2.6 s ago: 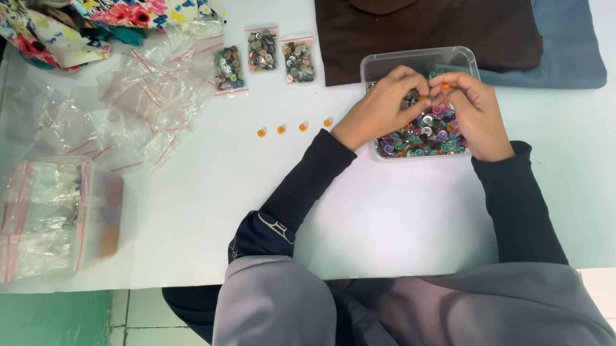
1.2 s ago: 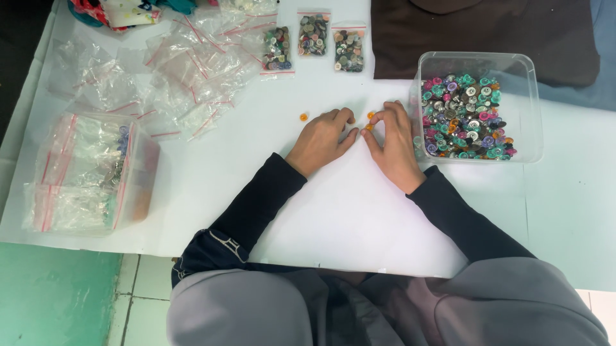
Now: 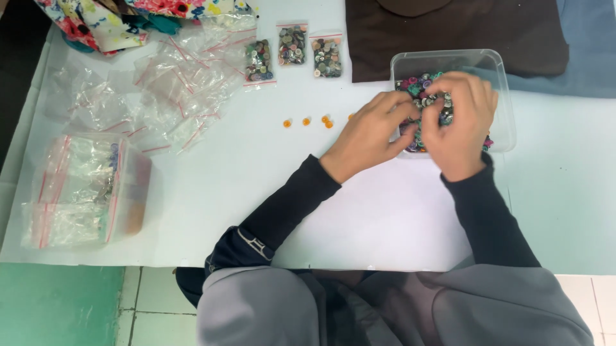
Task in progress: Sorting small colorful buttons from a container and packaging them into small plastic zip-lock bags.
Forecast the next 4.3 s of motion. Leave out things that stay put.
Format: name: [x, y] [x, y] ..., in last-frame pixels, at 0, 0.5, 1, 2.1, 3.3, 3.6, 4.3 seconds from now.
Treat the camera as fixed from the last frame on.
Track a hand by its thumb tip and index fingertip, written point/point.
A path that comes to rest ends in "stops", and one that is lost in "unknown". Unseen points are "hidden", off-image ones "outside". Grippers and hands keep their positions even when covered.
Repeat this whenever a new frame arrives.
orange button: hidden hidden [433, 100] [284, 124] [286, 134] stops
left hand: [413, 126]/[414, 117] [413, 126]/[416, 122] [432, 111]/[440, 93] [282, 131]/[284, 117] [349, 130]/[341, 115] [432, 144]/[428, 130] [416, 117]/[412, 121]
right hand: [440, 101]/[429, 95] [429, 125]/[428, 114] [432, 110]/[424, 105] [304, 135]/[303, 125] [420, 117]/[415, 112] [426, 151]/[425, 130] [430, 121]/[429, 110]

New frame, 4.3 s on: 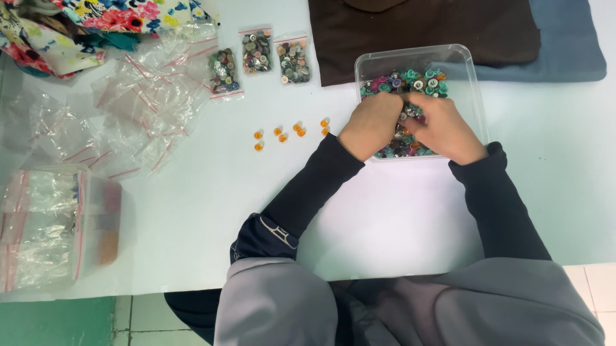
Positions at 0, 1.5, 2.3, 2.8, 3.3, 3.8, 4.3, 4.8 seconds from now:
orange button: hidden hidden [384, 94] [322, 109] [258, 125] [247, 135] [237, 144] hidden
orange button: hidden hidden hidden hidden hidden [245, 146] [258, 146] [252, 145]
left hand: [391, 119]/[387, 123] [412, 108]/[406, 108] [393, 97]/[388, 92] [390, 101]/[392, 96] [261, 129]/[260, 125] [235, 150]/[230, 137] [235, 149]/[230, 138] [189, 133]/[177, 115]
right hand: [404, 124]/[401, 113] [414, 103]/[409, 93] [386, 148]/[384, 139] [385, 134]/[385, 129] [375, 122]/[382, 118] [241, 150]/[238, 146] [243, 146]/[237, 138] [205, 139]/[186, 115]

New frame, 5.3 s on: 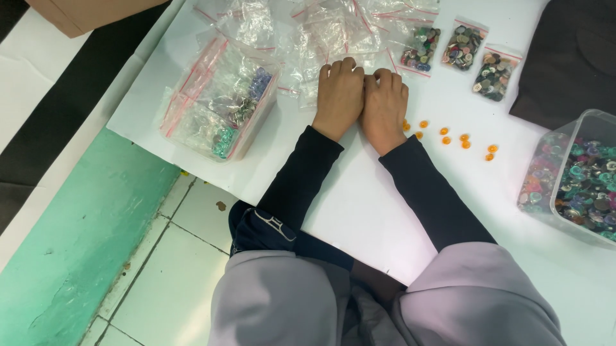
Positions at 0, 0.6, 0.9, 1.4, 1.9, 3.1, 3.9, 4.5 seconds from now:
clear zip-lock bag: hidden [394, 96] [427, 111] [430, 125] [434, 118] [431, 115] [408, 89] [389, 95]
left hand: [357, 80]/[358, 82] [372, 57]/[377, 70] [398, 79]/[399, 89] [445, 149]/[456, 100] [445, 138]/[449, 98] [443, 131]/[454, 90] [420, 88]/[429, 77] [391, 65]/[416, 76]
right hand: [371, 89]/[367, 83] [412, 116]/[418, 104] [460, 120]/[478, 110] [451, 123]/[476, 108] [479, 126]/[475, 111] [459, 130]/[461, 112] [427, 128]/[424, 108] [416, 131]/[406, 122]

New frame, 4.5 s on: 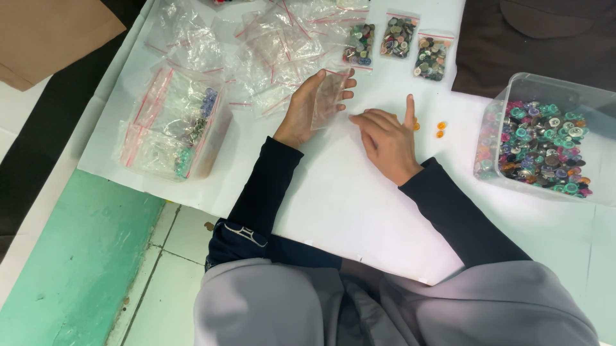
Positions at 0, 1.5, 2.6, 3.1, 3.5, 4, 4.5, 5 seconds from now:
clear zip-lock bag: [329, 97] [330, 99] [357, 121] [338, 94] [362, 122] [352, 108] [350, 107] [394, 136]
left hand: [322, 70]/[351, 76] [325, 71]/[350, 77] [359, 100]/[379, 107] [321, 76]/[354, 68] [356, 104]/[384, 106] [344, 86]/[372, 88] [340, 82]/[361, 90] [414, 115]/[426, 132]
right hand: [362, 126]/[351, 120] [375, 122]/[367, 108] [394, 102]/[384, 86] [400, 123]/[392, 118] [403, 95]/[402, 81] [413, 96]/[406, 83] [410, 137]/[400, 128] [434, 120]/[436, 110]

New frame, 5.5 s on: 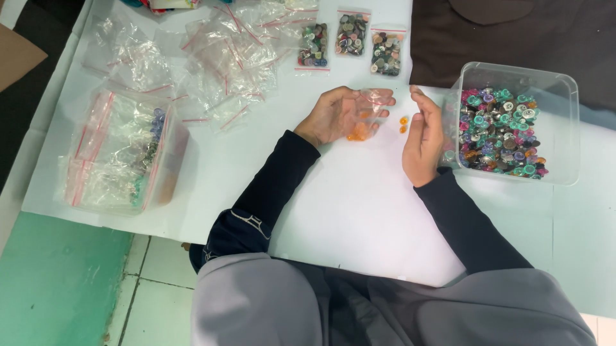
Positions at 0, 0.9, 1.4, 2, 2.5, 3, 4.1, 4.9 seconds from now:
clear zip-lock bag: [366, 114] [370, 132] [370, 132] [402, 104] [391, 97] [392, 105] [403, 108] [402, 115]
left hand: [358, 91]/[387, 94] [371, 109]/[391, 118] [373, 113]/[392, 120] [380, 107]/[386, 90] [377, 110]/[382, 106] [382, 117]/[384, 112] [390, 124]/[388, 118] [388, 117]/[392, 120]
right hand: [421, 115]/[414, 95] [408, 116]/[415, 109] [414, 121]/[401, 109] [400, 110]/[395, 114] [396, 114]/[393, 112] stops

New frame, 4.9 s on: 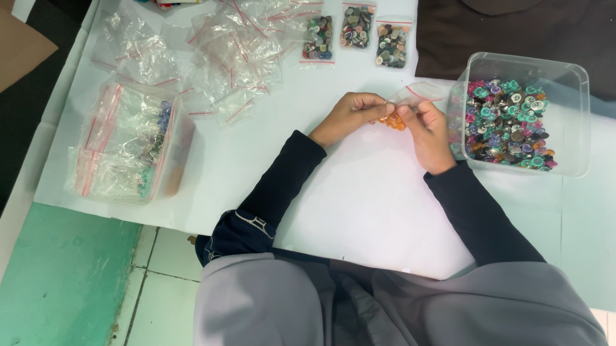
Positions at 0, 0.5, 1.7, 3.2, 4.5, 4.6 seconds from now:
clear zip-lock bag: [406, 106] [418, 95] [405, 104] [413, 106] [389, 109] [387, 114]
left hand: [392, 108]/[397, 111] [393, 117]/[396, 110] [388, 123]/[387, 125] [389, 114]/[392, 106] [381, 122]/[377, 122] [377, 126]/[374, 125]
right hand: [401, 106]/[400, 108] [413, 100]/[408, 100] [395, 111]/[391, 110] [398, 111]/[404, 100] [387, 119]/[394, 109] [394, 111]/[395, 107]

